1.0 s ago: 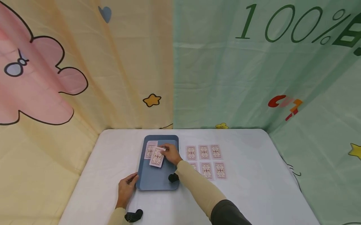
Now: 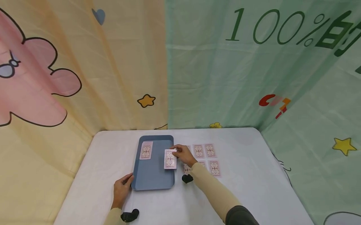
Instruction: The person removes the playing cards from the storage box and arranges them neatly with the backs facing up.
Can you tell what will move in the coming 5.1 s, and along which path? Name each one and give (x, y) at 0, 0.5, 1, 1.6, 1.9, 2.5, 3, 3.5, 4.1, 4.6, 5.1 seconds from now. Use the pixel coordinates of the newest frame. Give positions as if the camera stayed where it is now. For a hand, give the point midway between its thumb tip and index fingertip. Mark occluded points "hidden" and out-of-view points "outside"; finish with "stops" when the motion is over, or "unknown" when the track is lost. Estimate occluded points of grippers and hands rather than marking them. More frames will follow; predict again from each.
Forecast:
red-backed playing card: (170, 159) (183, 159) (195, 159) (209, 161) (216, 161) (227, 166) stops
right hand: (170, 152) (182, 151) (195, 152) (209, 154) (216, 154) (228, 159) (228, 161) (229, 161) (215, 153) (197, 150) (181, 147)

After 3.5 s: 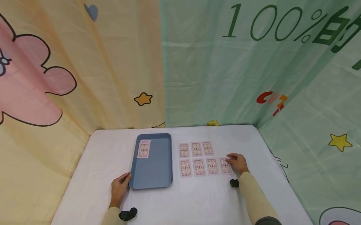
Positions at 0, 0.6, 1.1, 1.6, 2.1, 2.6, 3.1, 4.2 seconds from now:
right hand: (227, 159) (213, 150) (195, 147) (178, 145) (167, 144) (158, 143) (152, 145) (143, 148)

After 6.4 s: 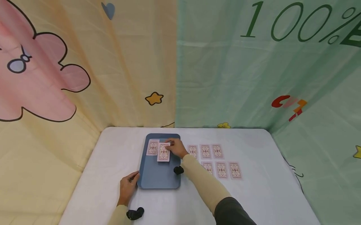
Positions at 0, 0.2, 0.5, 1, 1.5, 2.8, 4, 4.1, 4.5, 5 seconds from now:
red-backed playing card: (164, 152) (168, 153) (173, 153) (185, 153) (196, 151) (223, 149) (230, 151) stops
right hand: (163, 146) (167, 146) (172, 146) (184, 145) (195, 143) (223, 142) (232, 145) (232, 145) (225, 140) (200, 139)

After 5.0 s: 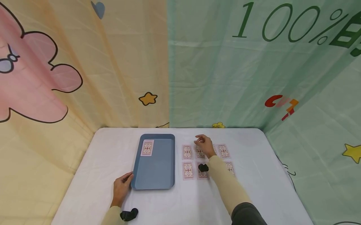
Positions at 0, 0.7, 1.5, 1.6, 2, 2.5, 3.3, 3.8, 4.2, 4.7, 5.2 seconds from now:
red-backed playing card: (147, 148) (147, 148) (147, 148) (147, 148) (147, 148) (147, 148) (148, 149) (149, 150) (150, 152) (157, 154) (165, 160)
right hand: (194, 139) (173, 140) (158, 143) (157, 144) (152, 147) (148, 146) (147, 149) (149, 149) (151, 147) (157, 149) (165, 153)

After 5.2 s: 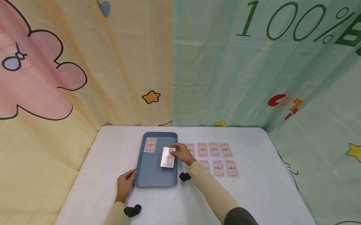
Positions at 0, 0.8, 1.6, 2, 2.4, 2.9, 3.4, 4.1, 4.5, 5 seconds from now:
red-backed playing card: (168, 157) (190, 172) (193, 192) (193, 192) (191, 194) stops
right hand: (167, 151) (190, 165) (192, 184) (193, 185) (192, 182) (181, 171) (170, 161) (159, 151) (158, 147) (155, 145)

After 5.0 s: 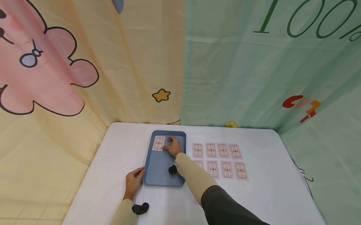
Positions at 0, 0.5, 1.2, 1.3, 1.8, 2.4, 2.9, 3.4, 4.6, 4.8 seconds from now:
red-backed playing card: (159, 143) (159, 143) (158, 145) (158, 145) (157, 148) (159, 151) (165, 151) (177, 155) (209, 180) (213, 185)
right hand: (163, 143) (162, 141) (158, 142) (158, 143) (158, 147) (160, 146) (165, 144) (177, 148) (209, 172) (213, 176)

